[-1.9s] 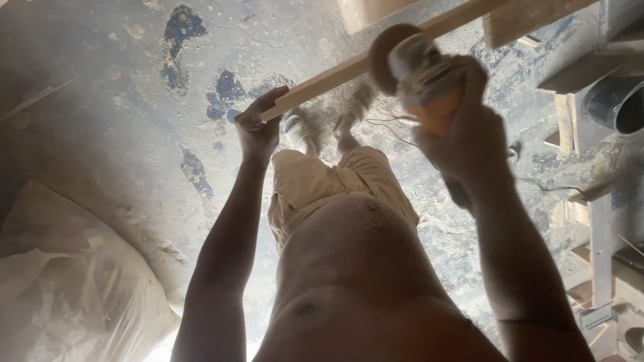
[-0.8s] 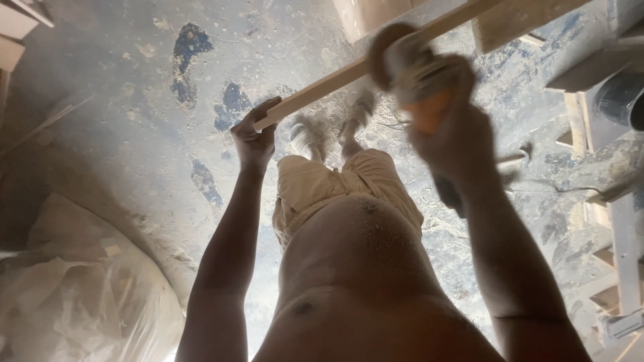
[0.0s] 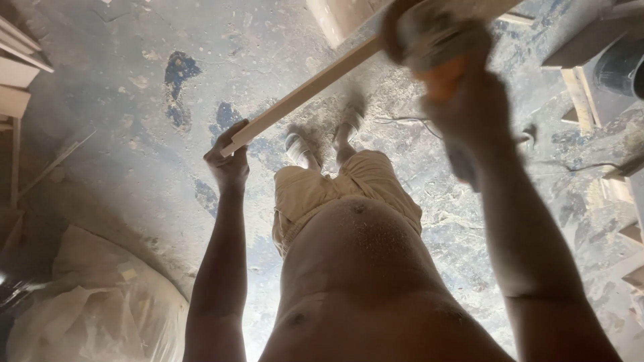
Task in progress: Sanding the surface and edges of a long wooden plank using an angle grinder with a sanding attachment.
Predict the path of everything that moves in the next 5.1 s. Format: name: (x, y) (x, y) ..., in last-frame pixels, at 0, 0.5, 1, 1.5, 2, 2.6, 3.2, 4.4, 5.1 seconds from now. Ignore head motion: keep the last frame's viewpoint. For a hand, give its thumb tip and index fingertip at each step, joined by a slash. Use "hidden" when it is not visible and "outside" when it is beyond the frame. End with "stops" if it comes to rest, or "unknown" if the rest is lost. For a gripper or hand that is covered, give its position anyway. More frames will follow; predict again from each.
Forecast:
orange and grey angle grinder: (443, 75) (459, 70) (469, 60) (299, 165) (389, 102) (634, 4) (467, 62) outside (496, 29)
long narrow wooden plank: (357, 56) (365, 50) (350, 59) (352, 59) (383, 37) (415, 17) outside outside outside
left hand: (247, 134)/(242, 125) (247, 132)/(242, 125) (245, 133)/(241, 127) (250, 131)/(244, 126) (245, 132)/(240, 124) (250, 149)/(224, 123) (345, 83)/(341, 57) (336, 72)/(358, 42) (333, 76)/(354, 46)
right hand: (437, 97)/(449, 84) (457, 93)/(477, 48) (455, 84)/(489, 21) (315, 178)/(283, 125) (400, 119)/(392, 61) (597, 27)/outside (467, 90)/(475, 6) outside (506, 47)/(518, 18)

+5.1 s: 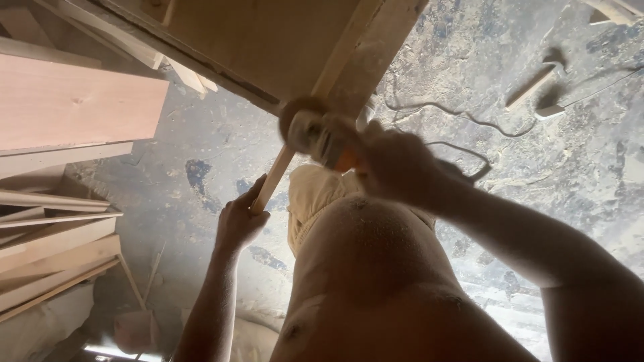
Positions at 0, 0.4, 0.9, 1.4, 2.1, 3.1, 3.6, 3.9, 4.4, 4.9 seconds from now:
orange and grey angle grinder: (344, 157) (491, 69) (403, 75) outside outside outside outside outside outside outside
long narrow wooden plank: (326, 80) (320, 94) (327, 91) (352, 41) (356, 30) outside outside outside outside outside
left hand: (257, 217)/(267, 177) (262, 219)/(267, 179) (259, 216)/(267, 177) (257, 217)/(266, 180) (257, 217)/(262, 180) outside outside outside outside outside
right hand: (362, 164)/(358, 141) (448, 41)/(442, 4) (409, 88)/(395, 34) outside outside outside outside outside outside outside

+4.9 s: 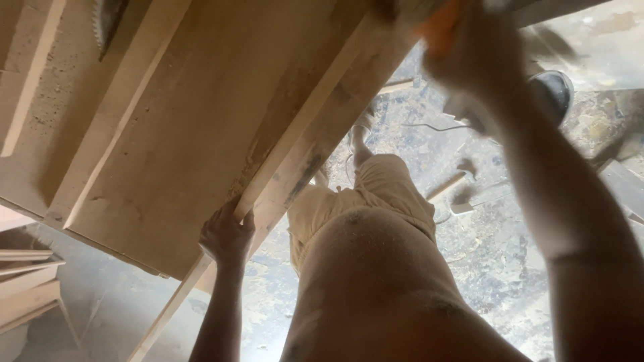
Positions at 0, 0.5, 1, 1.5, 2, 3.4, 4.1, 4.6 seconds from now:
orange and grey angle grinder: (441, 30) (384, 102) (319, 171) outside hidden (363, 126) (391, 82) outside
long narrow wooden plank: (274, 163) (272, 165) (257, 183) (275, 158) (262, 172) (282, 149) (290, 139) (292, 131)
left hand: (243, 203)/(239, 200) (244, 202)/(240, 197) (247, 208)/(239, 197) (244, 204)/(238, 198) (208, 262)/(199, 247) (277, 161)/(270, 147) (278, 167)/(267, 153) (275, 163)/(264, 153)
right hand: (449, 54)/(444, 19) (400, 109)/(386, 65) (341, 180)/(316, 136) outside unknown

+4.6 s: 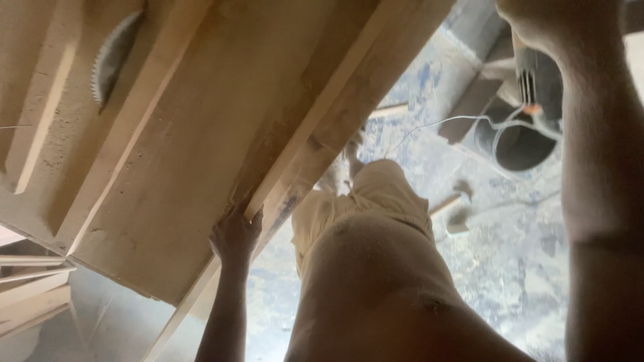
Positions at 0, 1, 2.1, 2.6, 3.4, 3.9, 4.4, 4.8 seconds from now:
orange and grey angle grinder: (525, 65) (353, 162) (403, 95) (472, 20) outside outside outside outside
long narrow wooden plank: (274, 175) (279, 169) (280, 169) (284, 166) (302, 140) (309, 127) (306, 128) (298, 144)
left hand: (256, 205)/(247, 194) (285, 180)/(273, 172) (278, 176)/(275, 177) (279, 174)/(274, 172) (275, 185)/(263, 183) (274, 185)/(260, 187) (274, 183)/(260, 186) (275, 180)/(267, 179)
right hand: (525, 41)/(513, 20) (367, 175)/(347, 135) (409, 115)/(386, 70) (483, 45)/(468, 29) outside outside outside outside

